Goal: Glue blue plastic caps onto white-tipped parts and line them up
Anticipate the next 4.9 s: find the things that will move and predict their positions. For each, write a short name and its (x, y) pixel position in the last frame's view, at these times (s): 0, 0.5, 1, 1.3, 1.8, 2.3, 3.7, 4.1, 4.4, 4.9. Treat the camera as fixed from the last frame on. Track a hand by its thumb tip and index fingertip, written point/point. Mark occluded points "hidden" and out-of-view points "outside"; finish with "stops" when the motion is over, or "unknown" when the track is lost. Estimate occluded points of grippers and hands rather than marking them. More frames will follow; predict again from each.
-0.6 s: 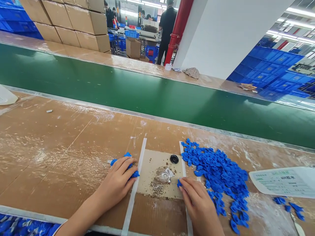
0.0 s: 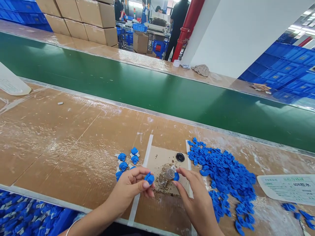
blue part with white tip: (149, 178) (155, 182) (161, 192) (154, 191) (94, 152) (86, 140) stops
blue part with white tip: (134, 151) (134, 151) (134, 151) (134, 151) (134, 151) (134, 152) (166, 197) (156, 192) (128, 171) (99, 150)
blue plastic cap: (176, 176) (174, 183) (166, 189) (154, 188) (95, 150) (86, 139) stops
blue plastic cap: hidden hidden hidden hidden (201, 173) (203, 178) (174, 198) (157, 192) (128, 170) (100, 150)
left hand: (150, 180)/(151, 176) (157, 178)/(160, 186) (164, 185)/(168, 191) (162, 195)/(160, 194) (100, 154)/(100, 145) (136, 154)/(136, 152) (167, 203)/(169, 188) (168, 197)/(162, 187) (133, 171)/(130, 166) (119, 156)/(124, 152)
right hand: (178, 181)/(178, 170) (176, 187)/(180, 174) (169, 196)/(175, 182) (170, 199)/(169, 186) (203, 175)/(201, 174) (201, 177)/(202, 175) (178, 203)/(185, 197) (162, 205)/(167, 200) (198, 182)/(198, 175) (195, 184)/(194, 177)

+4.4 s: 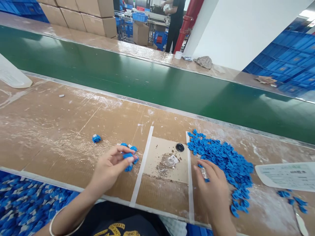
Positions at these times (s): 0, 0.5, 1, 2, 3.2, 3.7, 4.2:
blue part with white tip: (128, 157) (101, 139) stops
blue part with white tip: (124, 146) (124, 146) (123, 148) (147, 170) (140, 168) (107, 159) (77, 150)
blue plastic cap: (128, 156) (101, 139) stops
blue plastic cap: hidden (193, 169) (197, 171) (168, 163) (140, 167) (106, 157) (77, 149)
left hand: (133, 157)/(131, 154) (120, 145)/(125, 142) (120, 148)/(128, 148) (148, 173)/(148, 161) (144, 171)/(141, 164) (103, 148)/(106, 144) (136, 164)/(140, 163)
right hand: (196, 169)/(196, 163) (193, 172)/(192, 166) (200, 168)/(197, 164) (170, 168)/(168, 157) (179, 190)/(179, 180) (221, 220)/(209, 207) unknown

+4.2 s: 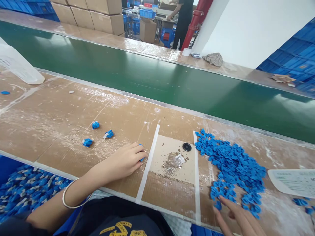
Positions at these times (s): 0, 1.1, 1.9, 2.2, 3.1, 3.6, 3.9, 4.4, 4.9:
blue part with white tip: (142, 159) (167, 179) (108, 141) (93, 131) stops
blue part with white tip: (140, 145) (140, 145) (140, 145) (140, 145) (158, 164) (167, 174) (166, 174) (144, 160) (130, 148)
blue plastic cap: hidden (173, 177) (113, 142) (92, 131) stops
blue plastic cap: hidden hidden (213, 193) (210, 194) (176, 163) (172, 174) (166, 173) (145, 159) (129, 147)
left hand: (142, 160)/(146, 159) (168, 172)/(170, 162) (113, 135)/(116, 130) (129, 143)/(134, 139) (160, 161)/(160, 153) (169, 170)/(168, 161) (170, 171)/(167, 161) (150, 164)/(149, 153) (121, 146)/(125, 142)

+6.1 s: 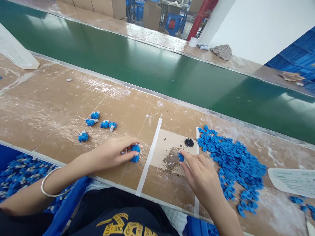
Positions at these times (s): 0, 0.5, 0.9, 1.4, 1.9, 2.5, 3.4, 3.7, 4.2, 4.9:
blue part with white tip: (135, 149) (168, 172) (168, 171) (134, 143) (126, 129) stops
blue part with white tip: (135, 158) (135, 158) (135, 158) (135, 158) (136, 157) (144, 156) (171, 173) (170, 175) (156, 165) (129, 145)
blue plastic cap: (181, 157) (178, 172) (174, 171) (134, 142) (126, 130) stops
blue plastic cap: hidden hidden hidden hidden (213, 180) (210, 184) (180, 172) (177, 172) (155, 163) (129, 144)
left hand: (136, 153)/(139, 147) (169, 167)/(167, 159) (169, 169)/(169, 162) (141, 144)/(140, 136) (132, 152)/(139, 146) (143, 161)/(149, 155) (172, 164)/(171, 176) (172, 166)/(172, 177) (163, 168)/(162, 169) (120, 135)/(124, 123)
right hand: (183, 161)/(180, 151) (179, 179)/(185, 165) (173, 178)/(181, 166) (206, 182)/(208, 174) (212, 177)/(210, 178) (205, 186)/(206, 180) (185, 175)/(188, 168) (180, 176)/(184, 170) (176, 184)/(180, 171) (226, 193)/(223, 185)

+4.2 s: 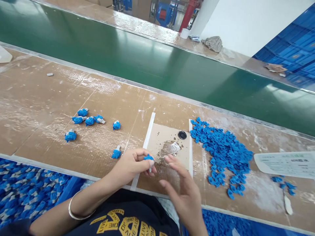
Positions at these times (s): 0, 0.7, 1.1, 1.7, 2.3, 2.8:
blue part with white tip: (149, 161) (120, 142) (105, 132) stops
blue part with white tip: (116, 153) (116, 153) (114, 154) (135, 158) (158, 170) (154, 169)
blue plastic cap: (148, 158) (120, 142) (105, 133) stops
blue plastic cap: hidden hidden (208, 182) (173, 151) (168, 165) (176, 151)
left hand: (156, 163)/(155, 163) (111, 132)/(114, 119) (111, 159)/(124, 156) (137, 158)/(139, 160) (161, 159)/(163, 171) (157, 158)/(157, 170)
right hand: (169, 177)/(173, 164) (216, 180)/(214, 174) (211, 172)/(215, 166) (175, 156)/(170, 146) (171, 169)/(176, 159) (178, 156)/(181, 146)

